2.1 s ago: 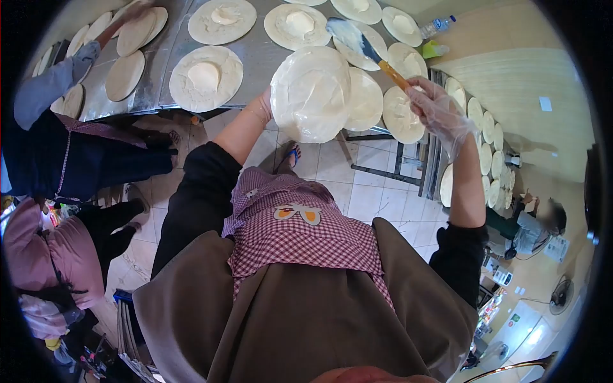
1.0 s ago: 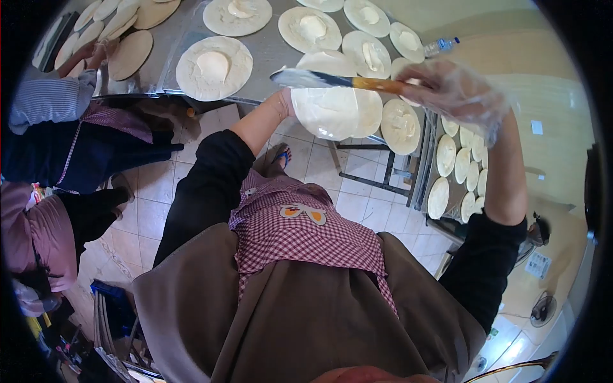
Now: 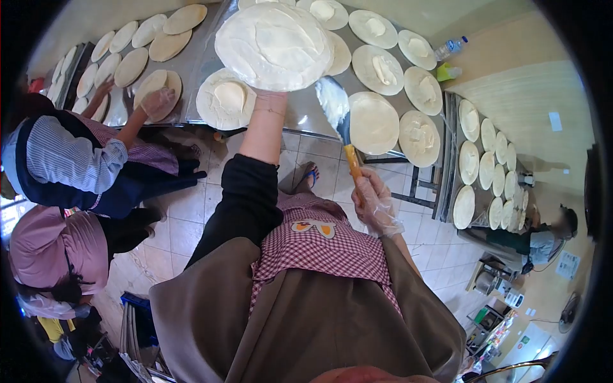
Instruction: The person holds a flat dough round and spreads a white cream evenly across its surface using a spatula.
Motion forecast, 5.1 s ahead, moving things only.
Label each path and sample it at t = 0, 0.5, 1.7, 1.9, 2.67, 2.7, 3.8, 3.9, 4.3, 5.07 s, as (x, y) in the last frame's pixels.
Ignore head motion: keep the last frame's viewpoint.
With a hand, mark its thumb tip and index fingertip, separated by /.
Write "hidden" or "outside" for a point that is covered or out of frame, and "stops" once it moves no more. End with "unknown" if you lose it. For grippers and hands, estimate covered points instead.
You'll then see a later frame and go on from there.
spatula with blue blade and wooden handle: (345, 134) (368, 140) (389, 124) (376, 122) (305, 91) (305, 90) (299, 76) (279, 96) (289, 87) (265, 121)
flat dough round with white cream: (227, 99) (227, 99) (227, 99) (227, 99) (226, 91) (228, 88) (245, 51) (242, 53) (237, 53) (248, 55)
right hand: (358, 179)/(352, 174) (377, 183)/(371, 177) (389, 161)/(383, 157) (380, 161)/(371, 154) (335, 125)/(333, 116) (335, 122)/(333, 112) (326, 117)/(328, 106) (311, 135)/(312, 123) (314, 133)/(316, 119) (305, 160)/(305, 144)

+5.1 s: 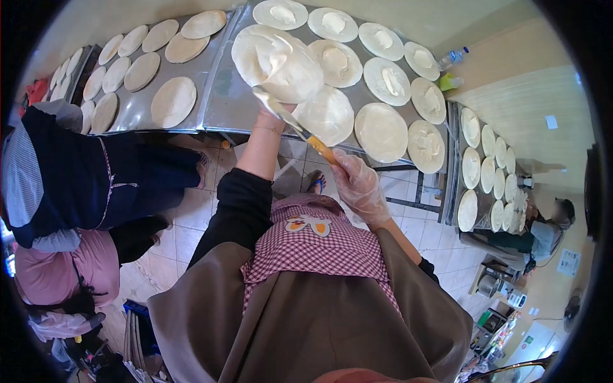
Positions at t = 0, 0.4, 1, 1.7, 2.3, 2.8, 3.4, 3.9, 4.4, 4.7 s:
spatula with blue blade and wooden handle: (299, 128) (324, 114) (315, 124) (323, 113) (332, 89) (321, 92) (309, 118) (328, 99) (332, 86) (322, 99)
flat dough round with white cream: (278, 64) (287, 63) (291, 66) (297, 72) (309, 73) (319, 79) (313, 76) (311, 89) (310, 92) (308, 95)
left hand: (252, 63)/(276, 47) (259, 63)/(286, 45) (264, 68)/(290, 53) (262, 66)/(291, 47) (269, 66)/(294, 48) (278, 64)/(304, 52) (268, 76)/(308, 57) (286, 76)/(306, 62) (287, 78)/(304, 64) (286, 80)/(305, 69)
right hand: (337, 166)/(338, 151) (351, 157)/(354, 143) (345, 163)/(347, 149) (349, 152)/(351, 139) (353, 136)/(357, 122) (351, 137)/(354, 122) (355, 152)/(354, 135) (360, 141)/(360, 127) (365, 129)/(365, 114) (359, 137)/(357, 123)

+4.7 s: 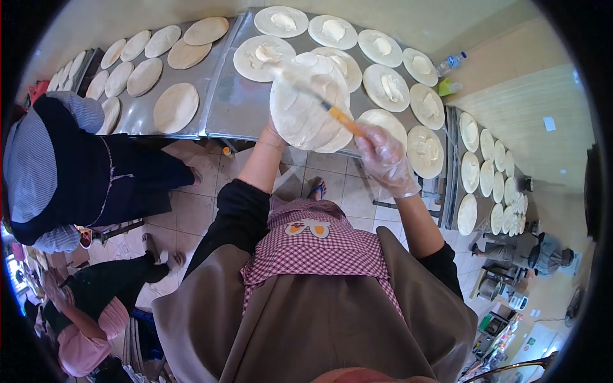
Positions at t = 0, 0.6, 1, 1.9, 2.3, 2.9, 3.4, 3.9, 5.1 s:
spatula with blue blade and wooden handle: (323, 103) (335, 101) (304, 145) (346, 116) (318, 138) (329, 127) (320, 125) (352, 95) (326, 95)
flat dough round with white cream: (309, 101) (310, 104) (304, 98) (281, 81) (269, 70) (261, 67) hidden hidden (295, 102)
left hand: (288, 85)/(306, 74) (286, 88)/(308, 77) (280, 87)/(301, 74) (256, 75)/(281, 58) (251, 74)/(271, 53) (244, 66)/(263, 47) unknown
right hand: (359, 140)/(358, 126) (364, 142)/(363, 127) (352, 165)/(348, 153) (369, 156)/(371, 143) (345, 179)/(346, 164) (359, 163)/(360, 151) (354, 164)/(354, 150) (371, 143)/(370, 129) (349, 130)/(349, 118)

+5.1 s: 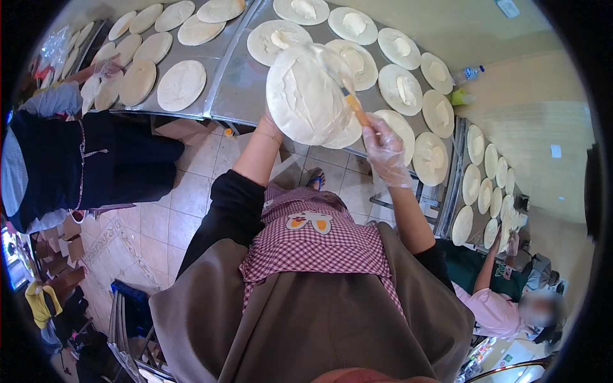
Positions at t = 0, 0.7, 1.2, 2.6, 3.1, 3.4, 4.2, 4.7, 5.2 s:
spatula with blue blade and wooden handle: (345, 91) (346, 114) (380, 131) (387, 117) (362, 106) (328, 112) (335, 118) (337, 117) (336, 131)
flat dough round with white cream: (310, 94) (323, 94) (334, 107) (318, 92) (333, 116) (333, 121) (329, 109) stops
left hand: (281, 70)/(304, 61) (297, 68)/(320, 63) (312, 77)/(337, 74) (297, 79)/(321, 67) (314, 94)/(337, 89) (316, 98)/(337, 93) (310, 89)/(327, 80) (312, 91)/(331, 82) (315, 88)/(340, 89)
right hand: (364, 131)/(365, 118) (373, 153)/(375, 141) (390, 170)/(395, 158) (386, 164)/(386, 154) (378, 150)/(380, 139) (367, 155)/(369, 142) (360, 165)/(363, 150) (367, 162)/(370, 147) (369, 170)/(370, 155)

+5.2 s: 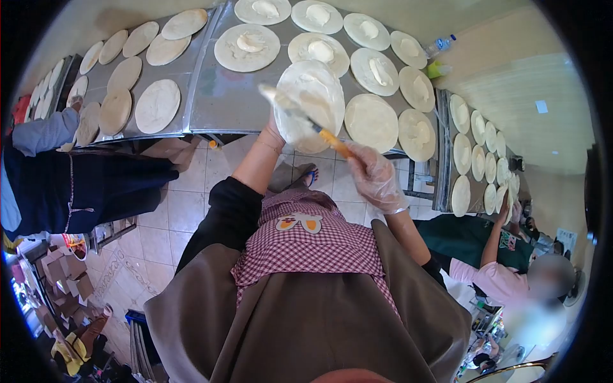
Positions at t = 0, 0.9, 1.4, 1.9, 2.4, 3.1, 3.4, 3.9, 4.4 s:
spatula with blue blade and wooden handle: (314, 125) (323, 120) (335, 112) (323, 101) (315, 106) (332, 93) (289, 134) (339, 110) (336, 96)
flat dough round with white cream: (308, 103) (313, 100) (319, 98) (316, 94) (304, 91) (280, 81) (271, 86) (249, 92) (250, 86)
left hand: (287, 86)/(312, 82) (288, 77)/(309, 67) (290, 72)/(311, 62) (287, 69)/(314, 61) (275, 66)/(301, 61) (253, 67)/(280, 56) (246, 68)/(272, 56) (212, 76)/(240, 56) (205, 75)/(234, 53)
right hand: (354, 159)/(352, 143) (354, 158)/(355, 145) (363, 153)/(363, 140) (364, 138)/(361, 124) (356, 138)/(352, 123) (355, 137)/(356, 124) (330, 164)/(327, 149) (360, 157)/(360, 143) (371, 136)/(370, 125)

